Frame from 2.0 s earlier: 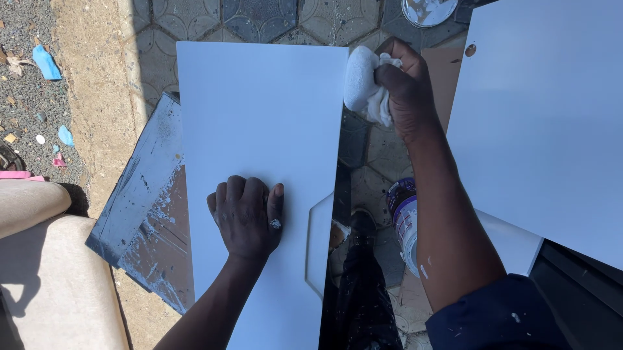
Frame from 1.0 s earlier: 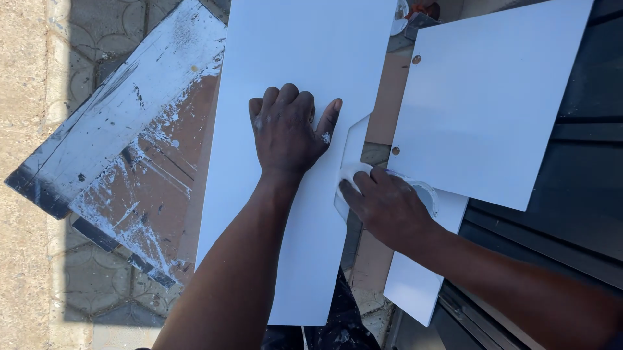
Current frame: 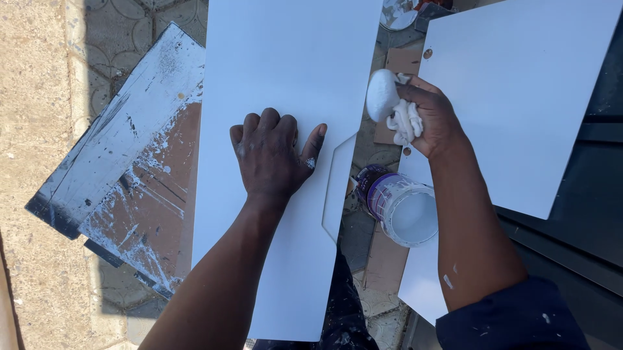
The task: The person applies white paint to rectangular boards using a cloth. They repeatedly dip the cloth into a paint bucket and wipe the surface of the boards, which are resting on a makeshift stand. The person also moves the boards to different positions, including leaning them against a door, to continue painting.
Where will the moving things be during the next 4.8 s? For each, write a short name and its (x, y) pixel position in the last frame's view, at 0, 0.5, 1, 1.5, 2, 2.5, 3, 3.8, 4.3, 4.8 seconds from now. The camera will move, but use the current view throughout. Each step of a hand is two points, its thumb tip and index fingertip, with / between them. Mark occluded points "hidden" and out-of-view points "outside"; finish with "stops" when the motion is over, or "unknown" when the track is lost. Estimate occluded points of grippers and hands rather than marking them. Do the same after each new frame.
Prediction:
white cloth pad: (391, 105) (377, 204) (352, 259) (348, 259) (336, 267) (341, 247) (352, 299) (347, 263) outside outside
left hand: (324, 126)/(291, 145) (324, 125)/(290, 144) (323, 129)/(289, 149) (315, 208)/(283, 226) (319, 204)/(285, 223) (321, 203)/(288, 218) (316, 206)/(283, 223) (313, 206)/(289, 216) unknown
right hand: (398, 89)/(390, 85) (373, 197)/(368, 192) (347, 249)/(346, 247) (354, 259)/(355, 251) (344, 268)/(343, 262) (341, 232)/(333, 231) (354, 297)/(353, 290) (356, 261)/(357, 254) outside/(317, 341) outside

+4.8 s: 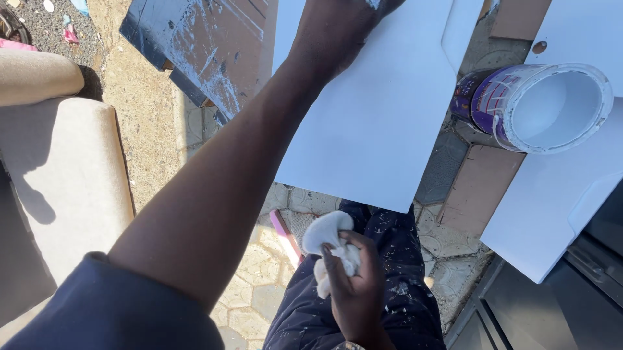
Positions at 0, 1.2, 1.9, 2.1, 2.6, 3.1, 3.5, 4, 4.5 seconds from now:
white cloth pad: (330, 247) (444, 237) (335, 251) (461, 237) (519, 176) (534, 141) (536, 137) outside (249, 136)
long white board with handle recess: (380, 53) (380, 53) (380, 53) (380, 53) outside outside outside stops
left hand: (399, 13)/(359, 12) (382, 69)/(356, 54) (384, 60)/(356, 62) (371, 62)/(347, 81) (320, 183)/(304, 200) (286, 189)/(279, 191) (237, 61)/(264, 45) (194, 202)/(210, 200) (109, 208)/(137, 201)
right hand: (327, 246)/(341, 235) (441, 233)/(459, 221) (340, 241)/(340, 228) (476, 234)/(473, 216) (538, 176)/(488, 171) (561, 133)/(503, 137) (547, 147)/(510, 150) outside (267, 120)/(250, 104)

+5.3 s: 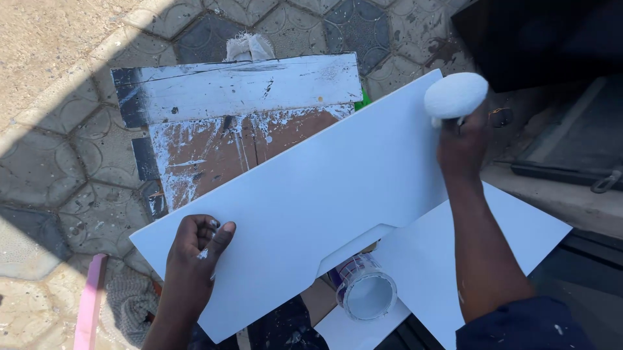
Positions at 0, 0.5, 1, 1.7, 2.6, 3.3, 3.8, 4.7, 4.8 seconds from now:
white cloth pad: (455, 97) (361, 211) (262, 346) outside (377, 312) (369, 291) (370, 285) (373, 289) (370, 285)
left hand: (228, 226)/(218, 231) (209, 211)/(218, 231) outside outside outside outside outside outside outside
right hand: (439, 121)/(457, 97) (358, 212)/(364, 196) outside/(262, 333) outside (380, 315)/(382, 308) (367, 287)/(370, 280) (371, 286)/(371, 277) (370, 288)/(376, 282) (369, 284)/(372, 278)

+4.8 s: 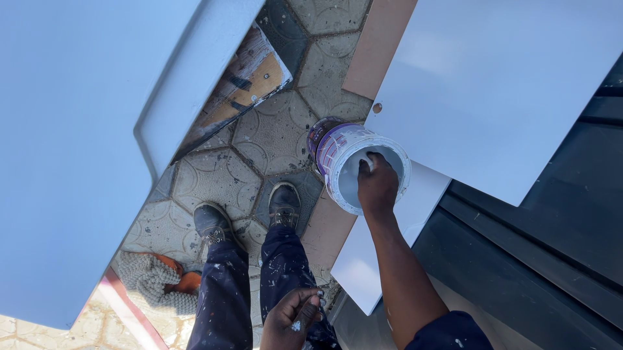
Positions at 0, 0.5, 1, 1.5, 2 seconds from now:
white cloth pad: (367, 163) (368, 162) (369, 178) (364, 178) (363, 178)
right hand: (365, 163)/(367, 154) (366, 160)/(368, 152) (378, 171)/(374, 166) (372, 172)/(366, 168) (370, 170)/(363, 172)

